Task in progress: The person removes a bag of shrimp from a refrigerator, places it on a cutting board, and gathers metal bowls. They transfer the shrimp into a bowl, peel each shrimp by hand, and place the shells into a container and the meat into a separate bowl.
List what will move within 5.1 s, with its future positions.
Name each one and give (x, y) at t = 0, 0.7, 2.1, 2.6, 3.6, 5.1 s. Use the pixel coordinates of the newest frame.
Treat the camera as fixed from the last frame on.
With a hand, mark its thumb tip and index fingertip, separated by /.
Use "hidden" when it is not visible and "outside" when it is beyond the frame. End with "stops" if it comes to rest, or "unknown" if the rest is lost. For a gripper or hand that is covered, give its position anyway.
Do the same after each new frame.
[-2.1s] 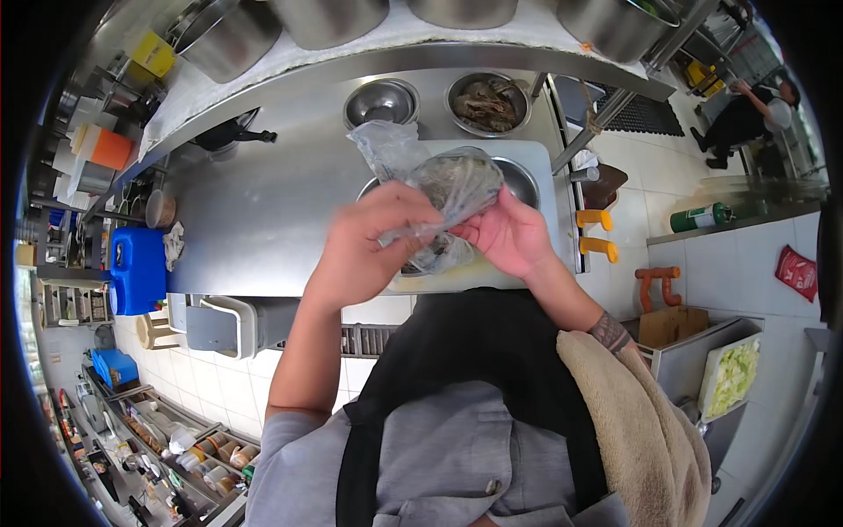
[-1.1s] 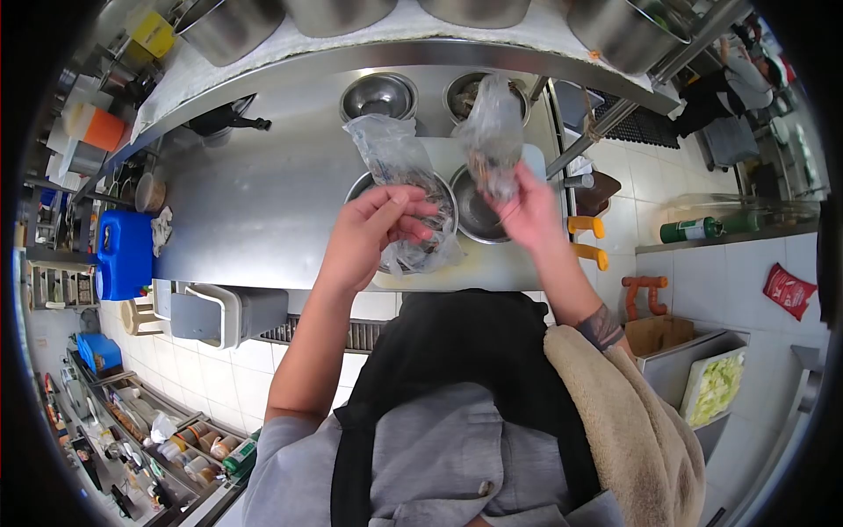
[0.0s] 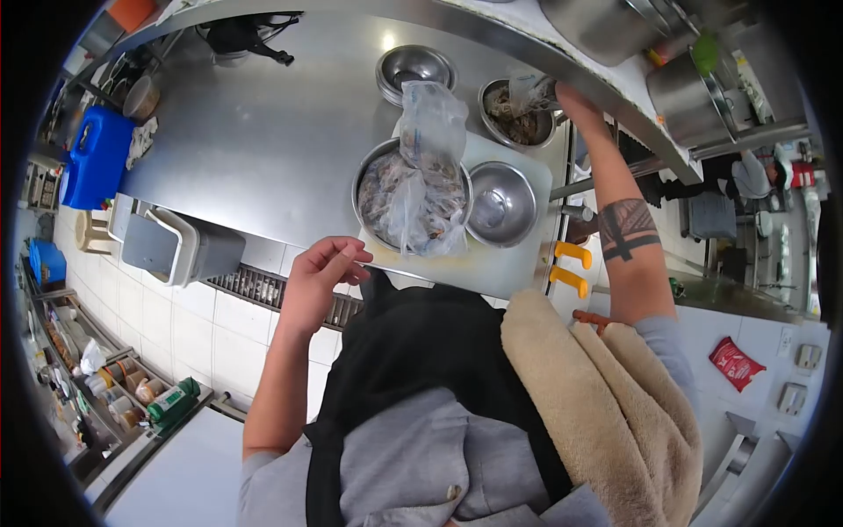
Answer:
clear plastic shrimp bag: (531, 95) (525, 107) (537, 99) (592, 152) (669, 262) hidden
clear plastic shrimp bag: (424, 217) (424, 217) (424, 217) (424, 217) (424, 217) (398, 205)
left hand: (350, 243)/(361, 241) (359, 255)/(366, 254) (364, 258)/(369, 256) (370, 268)/(374, 261) (603, 283)/(622, 270) (352, 155)/(371, 148)
right hand: (559, 75)/(560, 70) (540, 96)/(544, 91) (578, 78)/(582, 73) (587, 84)/(590, 77) (652, 261)/(658, 259) (467, 220)/(451, 215)

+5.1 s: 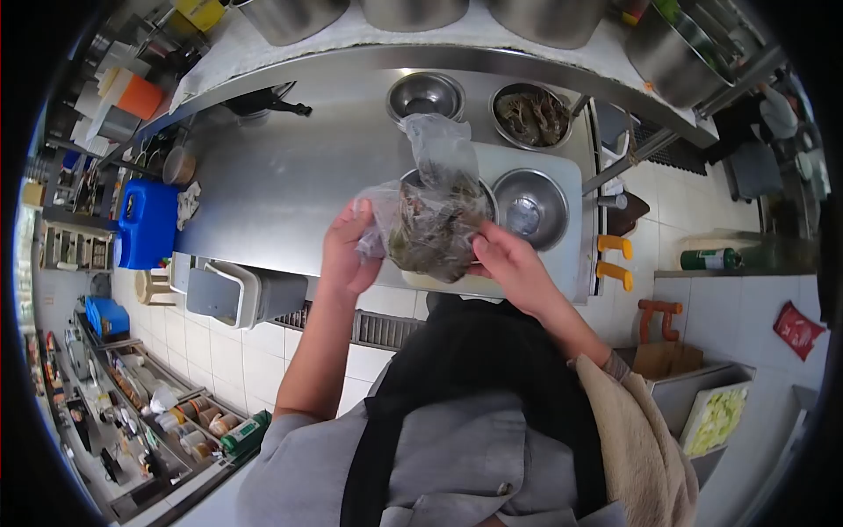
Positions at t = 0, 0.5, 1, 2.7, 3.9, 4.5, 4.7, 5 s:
clear plastic shrimp bag: (424, 232) (477, 242) (524, 115) (598, 119) (649, 141) hidden hidden hidden
steel pot of bagged shrimp: (445, 208) (445, 208) (445, 208) (445, 208) (443, 216) (438, 230) (437, 328) (443, 489)
left hand: (366, 197)/(384, 187) (448, 262)/(443, 221) (478, 249)/(482, 229) (409, 277)/(408, 272) (421, 227)/(396, 213) (426, 272)/(425, 270) (432, 369)/(427, 367) (449, 510)/(443, 507)
right hand: (482, 236)/(468, 234) (513, 235)/(504, 241) (568, 108)/(565, 101) (621, 100)/(625, 90) (663, 143)/(666, 139) (657, 199)/(653, 198) (658, 266)/(652, 270) (502, 485)/(470, 458)

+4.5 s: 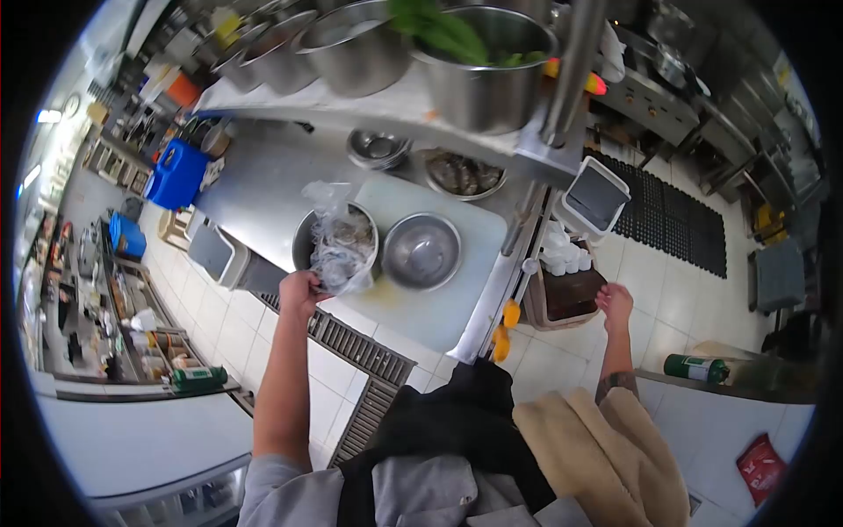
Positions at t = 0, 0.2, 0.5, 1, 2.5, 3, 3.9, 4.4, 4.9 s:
steel pot of bagged shrimp: (335, 246) (304, 322) (274, 463) outside outside outside hidden hidden hidden
left hand: (313, 275)/(312, 273) (292, 350)/(289, 347) (279, 482)/(276, 477) outside unknown
right hand: (611, 280)/(607, 279) (559, 350)/(552, 352) (298, 470)/(295, 438) (268, 521)/(264, 513) outside outside outside (358, 525)/(362, 522) (426, 502)/(429, 499)

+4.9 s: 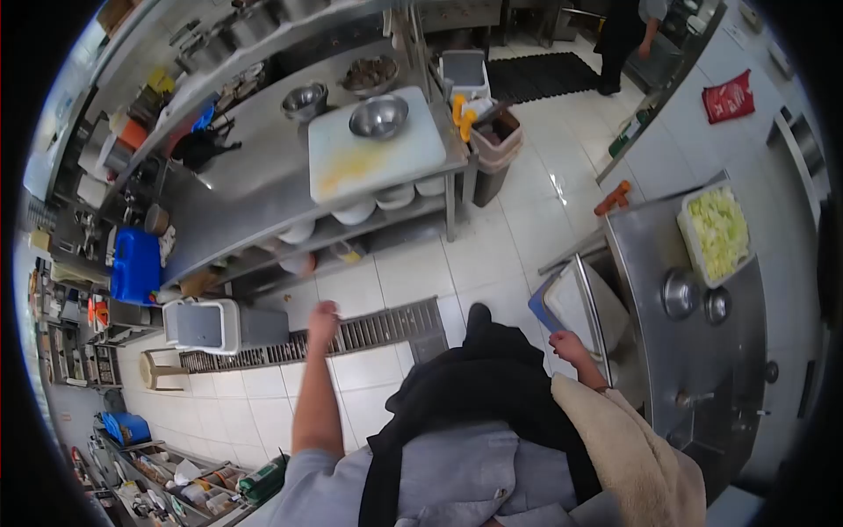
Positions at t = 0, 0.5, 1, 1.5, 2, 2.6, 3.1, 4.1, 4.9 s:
raw shrimp: hidden hidden hidden (334, 85) (411, 90) (494, 116) (482, 86) (501, 85) (486, 105)
left hand: (337, 306)/(335, 302) (408, 181)/(410, 181) (349, 68)/(351, 64) (327, 69)/(323, 70) (403, 58)/(404, 58) (494, 87)/(487, 86) (481, 54)/(482, 61) (502, 49)/(506, 66) (484, 60)/(477, 66)
right hand: (549, 335)/(549, 335) (652, 132)/(644, 146) outside/(502, 6) outside/(479, 11) (413, 59)/(406, 48) (495, 92)/(500, 98) (509, 110)/(516, 115) (506, 55)/(503, 56) (500, 88)/(496, 91)

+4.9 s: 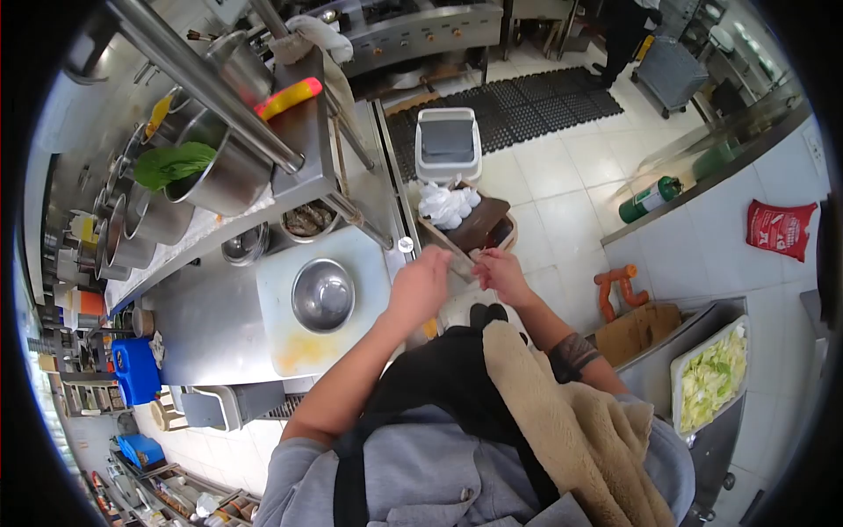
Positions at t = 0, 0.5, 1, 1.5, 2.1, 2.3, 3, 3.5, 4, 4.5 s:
raw shrimp: (460, 267) (435, 279) (439, 267) (480, 253) (582, 253) (554, 265) (323, 295) (317, 305) stops
raw shrimp: hidden hidden hidden hidden hidden hidden hidden hidden (317, 237) (477, 320)
left hand: (449, 257)/(439, 258) (428, 275)/(436, 272) (428, 251)/(434, 271) (461, 246)/(459, 271) (515, 246)/(508, 241) (515, 243)/(509, 236) (315, 296)/(306, 283) (309, 232)/(301, 222) (305, 252)/(311, 269) (468, 333)/(468, 326)
right hand: (479, 254)/(474, 254) (499, 255)/(501, 258) (455, 246)/(442, 246) (500, 236)/(491, 231) (597, 251)/(590, 239) (567, 261)/(561, 254) (385, 308)/(385, 305) (468, 338)/(468, 336) (461, 341)/(461, 341) (511, 333)/(510, 334)

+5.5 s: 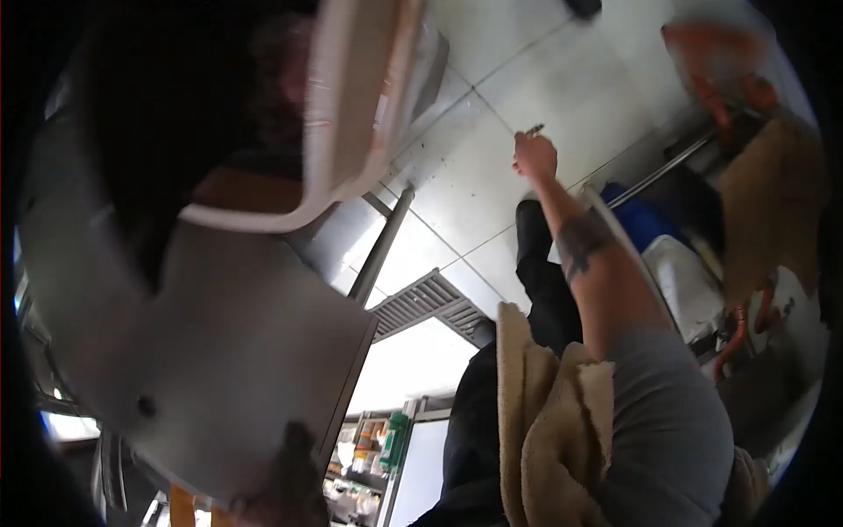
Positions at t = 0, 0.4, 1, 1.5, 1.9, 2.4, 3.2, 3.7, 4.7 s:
raw shrimp: (295, 455) outside outside (165, 507) (146, 491) (164, 508) hidden hidden hidden
white plastic egg tray: (123, 140) (123, 140) (123, 140) (123, 140) (123, 140) (123, 140) (123, 140) (108, 160) hidden
left hand: (318, 518)/(292, 495) outside outside (171, 514)/(168, 508) (147, 495)/(147, 486) (157, 507)/(166, 507) unknown
right hand: (521, 133)/(519, 144) (167, 332)/(223, 267) outside (173, 508)/(176, 506) unknown

